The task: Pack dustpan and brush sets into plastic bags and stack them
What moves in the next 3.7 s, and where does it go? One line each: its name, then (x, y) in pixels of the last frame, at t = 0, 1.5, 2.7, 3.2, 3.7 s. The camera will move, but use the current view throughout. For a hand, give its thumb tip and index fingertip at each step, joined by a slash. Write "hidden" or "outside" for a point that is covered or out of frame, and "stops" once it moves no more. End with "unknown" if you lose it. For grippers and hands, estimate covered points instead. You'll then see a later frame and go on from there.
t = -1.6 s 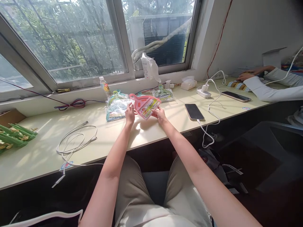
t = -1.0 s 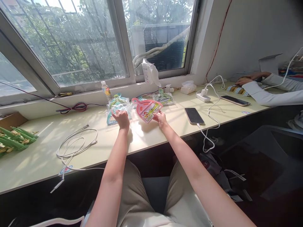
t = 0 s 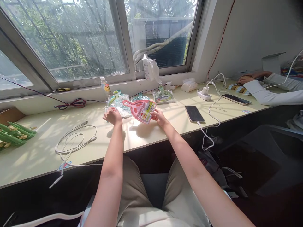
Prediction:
pink dustpan and brush set: (143, 110) (148, 107) (150, 102) (149, 109) (146, 113)
clear plastic bag: (119, 110) (132, 100) (135, 94) (120, 110) (120, 114)
left hand: (115, 110)/(116, 108) (133, 105)/(132, 104) (130, 107)/(127, 104) (111, 107)/(108, 105) (129, 109)/(129, 110)
right hand: (150, 114)/(151, 110) (152, 111)/(155, 108) (155, 108)/(156, 104) (154, 112)/(157, 109) (152, 115)/(153, 111)

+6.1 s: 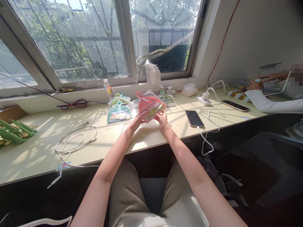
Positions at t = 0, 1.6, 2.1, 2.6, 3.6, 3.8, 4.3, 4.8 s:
pink dustpan and brush set: (150, 106) (150, 112) (152, 112) (153, 110) (166, 102) (161, 100) stops
clear plastic bag: (149, 105) (150, 113) (153, 113) (153, 111) (166, 102) (161, 100) stops
left hand: (148, 112)/(150, 108) (146, 117)/(146, 116) (151, 121)/(151, 116) (150, 115)/(146, 109) (142, 116)/(145, 117) (143, 116)/(145, 117) (138, 112)/(140, 113) (112, 114)/(111, 118)
right hand: (154, 113)/(158, 110) (162, 112)/(159, 114) (164, 111)/(165, 103) (161, 111)/(161, 108) (174, 102)/(174, 100) (169, 100)/(169, 98) (151, 106)/(148, 101) (134, 113)/(133, 114)

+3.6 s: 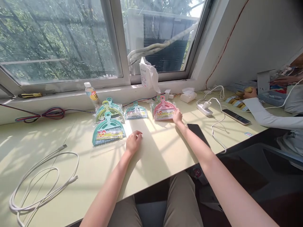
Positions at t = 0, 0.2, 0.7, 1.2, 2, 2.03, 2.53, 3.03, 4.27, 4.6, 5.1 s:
pink dustpan and brush set: (164, 110) (159, 107) stops
clear plastic bag: (164, 110) (159, 108) stops
teal dustpan: (108, 131) (108, 131) (108, 131) (110, 130) (125, 120) (125, 121) (131, 122) (133, 123) (131, 124) (128, 127) (135, 130)
teal hand brush: (108, 131) (108, 131) (108, 131) (110, 130) (126, 120) (126, 121) (132, 122) (133, 123) (132, 124) (129, 127) (135, 130)
yellow printed label card: (109, 135) (109, 135) (109, 135) (112, 135) (130, 125) (130, 124) (136, 127) (136, 128) (136, 130) (149, 127) (176, 134)
clear plastic bag: (108, 132) (108, 132) (108, 132) (111, 132) (126, 122) (126, 123) (131, 122) (130, 123) hidden (91, 134) (91, 134)
left hand: (139, 134)/(142, 135) (140, 135)/(142, 135) (134, 131)/(137, 130) (99, 134)/(97, 139) (119, 125)/(121, 123) (119, 125)/(120, 123) (126, 126)/(128, 125) (123, 125)/(130, 126) unknown
right hand: (174, 112)/(173, 109) (169, 110)/(168, 106) (149, 121)/(146, 115) (128, 130)/(127, 131) (137, 126)/(136, 129) (135, 127)/(135, 131) (140, 122)/(142, 122) (139, 126)/(142, 122) (139, 126)/(140, 121) (151, 124)/(149, 123) (153, 121)/(153, 117)

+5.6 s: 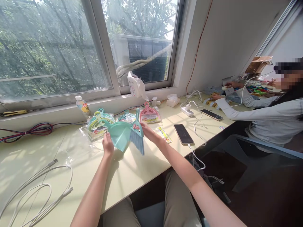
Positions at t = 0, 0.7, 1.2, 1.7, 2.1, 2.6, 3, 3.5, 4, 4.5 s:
teal dustpan: (120, 135) (134, 144) (142, 145) (142, 141) (132, 139) (125, 133) (125, 133) (126, 133) stops
teal hand brush: (137, 132) (153, 137) (144, 146) (144, 144) (133, 140) (126, 134) (126, 133) (128, 132) stops
yellow printed label card: (164, 134) (164, 134) (164, 134) (164, 134) (164, 134) (164, 137) (164, 140) (133, 140) (129, 134) (131, 133)
left hand: (110, 131)/(114, 132) (124, 140)/(122, 148) (125, 144)/(131, 138) (126, 142)/(130, 141) (132, 137)/(131, 133) (125, 135)/(121, 130) (124, 135)/(120, 129) (126, 135)/(124, 130) (127, 137)/(123, 132) (98, 137)/(87, 135)
right hand: (133, 126)/(134, 129) (150, 132)/(151, 131) (137, 142)/(137, 141) (136, 141)/(136, 141) (134, 128)/(134, 128) unknown

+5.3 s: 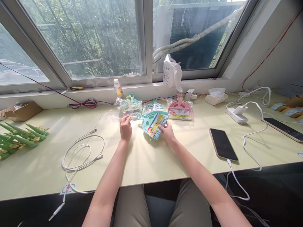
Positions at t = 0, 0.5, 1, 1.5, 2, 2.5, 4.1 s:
teal dustpan: (154, 123) (155, 119) (155, 119) (155, 118) (153, 115) (152, 119) (177, 118)
teal hand brush: (155, 123) (155, 119) (156, 119) (156, 118) (154, 116) (152, 120) (177, 119)
yellow printed label card: (158, 125) (158, 123) (156, 124) (157, 122) (154, 120) (152, 124) (177, 123)
clear plastic bag: (127, 112) (135, 108) (151, 115) (154, 116) (153, 118) (151, 121) (177, 120)
left hand: (130, 122)/(134, 117) (132, 117)/(118, 112) (150, 123)/(151, 120) (156, 126)/(156, 122) (150, 125)/(149, 120) (143, 124)/(145, 120) (141, 119)/(137, 115)
right hand: (157, 125)/(159, 122) (156, 124)/(160, 122) (157, 123)/(161, 122) (159, 123)/(162, 121) (158, 118)/(157, 119) (161, 121)/(160, 123) (187, 126)/(189, 125)

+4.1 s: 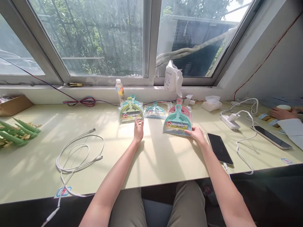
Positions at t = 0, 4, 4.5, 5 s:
teal dustpan: (178, 122) (183, 115) stops
teal hand brush: (178, 122) (182, 116) stops
yellow printed label card: (178, 127) (182, 120) stops
clear plastic bag: (178, 123) (182, 116) stops
bagged teal dustpan and brush set: (155, 111) (156, 130) (155, 128) (152, 122)
left hand: (143, 121)/(138, 117) (152, 128)/(151, 124) (151, 126)/(150, 124) (146, 123)/(144, 122)

